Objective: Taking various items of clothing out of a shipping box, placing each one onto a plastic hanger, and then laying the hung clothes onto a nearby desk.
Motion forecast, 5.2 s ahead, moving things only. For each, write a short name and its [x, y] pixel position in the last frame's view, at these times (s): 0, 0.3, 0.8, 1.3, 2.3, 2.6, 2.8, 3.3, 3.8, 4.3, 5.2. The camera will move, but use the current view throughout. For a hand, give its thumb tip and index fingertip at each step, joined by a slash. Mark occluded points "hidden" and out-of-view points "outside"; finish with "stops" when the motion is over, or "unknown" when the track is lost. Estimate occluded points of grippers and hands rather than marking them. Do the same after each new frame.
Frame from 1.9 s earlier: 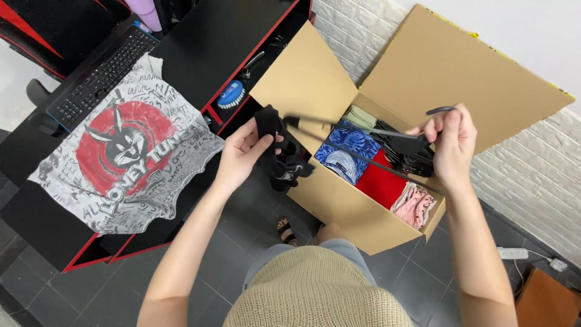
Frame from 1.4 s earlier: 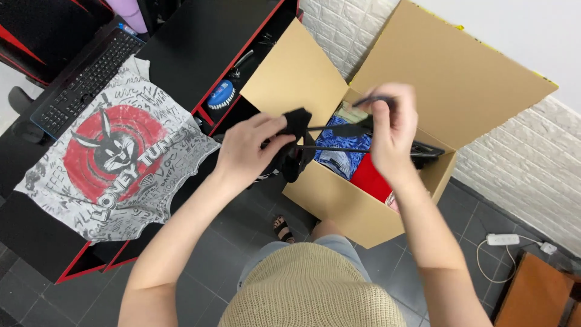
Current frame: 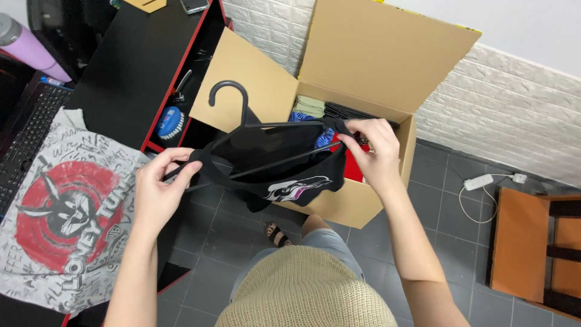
black Mickey Mouse tank top: [277, 173] [273, 171] [264, 170] [242, 171] [202, 161] [185, 171] [161, 187] outside [32, 208] [41, 205] [102, 163]
black plastic hanger: [257, 148] [264, 153] [269, 153] [262, 138] [215, 138] [194, 157] [152, 161] outside [4, 170] [20, 176] hidden
left hand: [198, 162]/[197, 153] [203, 165]/[202, 154] [198, 164]/[203, 154] [186, 183]/[180, 182] [180, 188]/[145, 189] [191, 225]/[130, 232] [187, 224]/[172, 223] [79, 268]/[84, 282] [19, 282]/[31, 293] [34, 260]/[20, 259] [214, 178]/[220, 178]
right hand: [340, 134]/[347, 120] [345, 140]/[349, 118] [319, 145]/[312, 139] [308, 112]/[300, 109] [247, 100]/[240, 99] [217, 102]/[209, 100] [173, 102]/[164, 99] outside [9, 137]/[13, 138] [30, 140]/[24, 135] [323, 156]/[321, 157]

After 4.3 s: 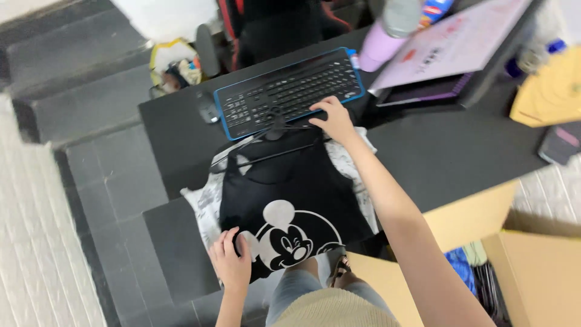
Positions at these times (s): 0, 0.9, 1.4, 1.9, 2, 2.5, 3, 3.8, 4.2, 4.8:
black Mickey Mouse tank top: [286, 207] [371, 258] stops
red knit top: [451, 322] [451, 322] [451, 322] [454, 322] [450, 320] outside outside outside outside outside
left hand: [241, 237]/[237, 229] [386, 287]/[389, 289] [406, 309]/[405, 306] [436, 319]/[435, 308] [432, 319]/[429, 300] outside/[444, 312] outside outside outside outside
right hand: [312, 121]/[312, 111] outside outside outside outside outside outside outside outside outside

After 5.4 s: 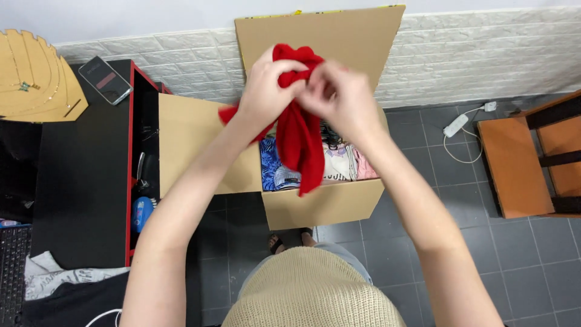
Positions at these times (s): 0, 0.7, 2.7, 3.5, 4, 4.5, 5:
red knit top: [298, 118] [279, 126] [301, 122] [306, 142] [300, 150] [300, 144] [300, 126]
black plastic hanger: hidden hidden hidden hidden [327, 121] [327, 122] [356, 95]
left hand: [302, 81]/[307, 72] [203, 113]/[215, 106] [200, 99]/[215, 90] [286, 169]/[288, 175] [294, 193]/[297, 196] [291, 184]/[296, 181] [291, 157]/[295, 152]
right hand: [295, 95]/[316, 81] [391, 95]/[387, 87] [379, 80]/[387, 73] [339, 143]/[342, 146] [335, 134]/[337, 139] [335, 128]/[333, 129] [372, 109]/[366, 111]

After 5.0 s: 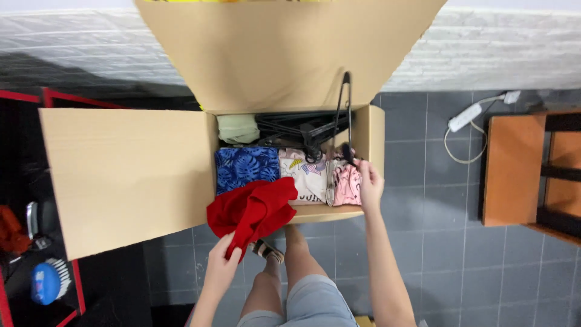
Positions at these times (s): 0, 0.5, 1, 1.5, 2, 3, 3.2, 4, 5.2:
red knit top: [251, 211] [218, 254] outside outside outside outside outside outside outside
black plastic hanger: [345, 136] [355, 247] outside outside outside outside outside outside outside
left hand: [238, 248]/[247, 233] [210, 281]/[215, 257] outside outside outside outside outside outside outside
right hand: [363, 163]/[355, 162] [407, 241]/[399, 255] outside outside outside outside outside outside outside

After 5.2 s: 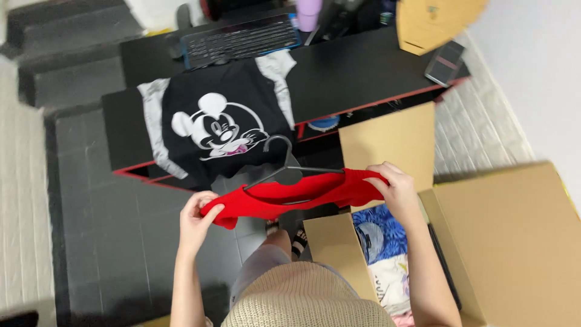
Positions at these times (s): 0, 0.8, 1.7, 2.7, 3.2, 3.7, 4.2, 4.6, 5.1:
red knit top: [295, 198] [224, 105] [240, 120] [248, 98] stops
black plastic hanger: [290, 179] [206, 13] [227, 60] hidden hidden hidden hidden hidden hidden
white unicorn print shirt: [390, 282] [390, 282] [390, 282] [390, 282] [390, 282] [390, 282] [392, 276] [406, 284] [410, 270]
left hand: [222, 205]/[216, 196] [120, 128]/[132, 139] [149, 84]/[150, 76] [308, 165]/[310, 168] [344, 236]/[341, 237] [368, 263]/[365, 266] [363, 269]/[365, 270] [410, 281]/[401, 283] [398, 261]/[410, 275]
right hand: [365, 178]/[363, 174] [282, 9]/[282, 7] [262, 51]/[266, 52] [348, 246]/[346, 246] [371, 297]/[371, 297] [377, 294]/[378, 292] [385, 290]/[390, 296] [394, 286]/[392, 286] [404, 272]/[416, 275]

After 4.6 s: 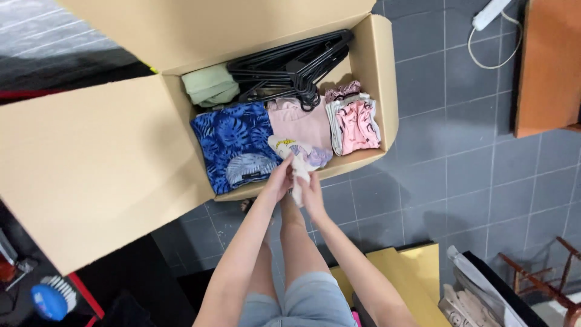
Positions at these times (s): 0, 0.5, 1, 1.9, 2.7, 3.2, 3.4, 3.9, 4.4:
white unicorn print shirt: [300, 159] [263, 220] outside outside outside outside outside outside outside
left hand: [296, 151]/[300, 158] [251, 227]/[270, 215] outside outside outside outside outside outside outside
right hand: [300, 176]/[302, 175] [251, 276]/[258, 252] outside outside outside outside outside outside outside

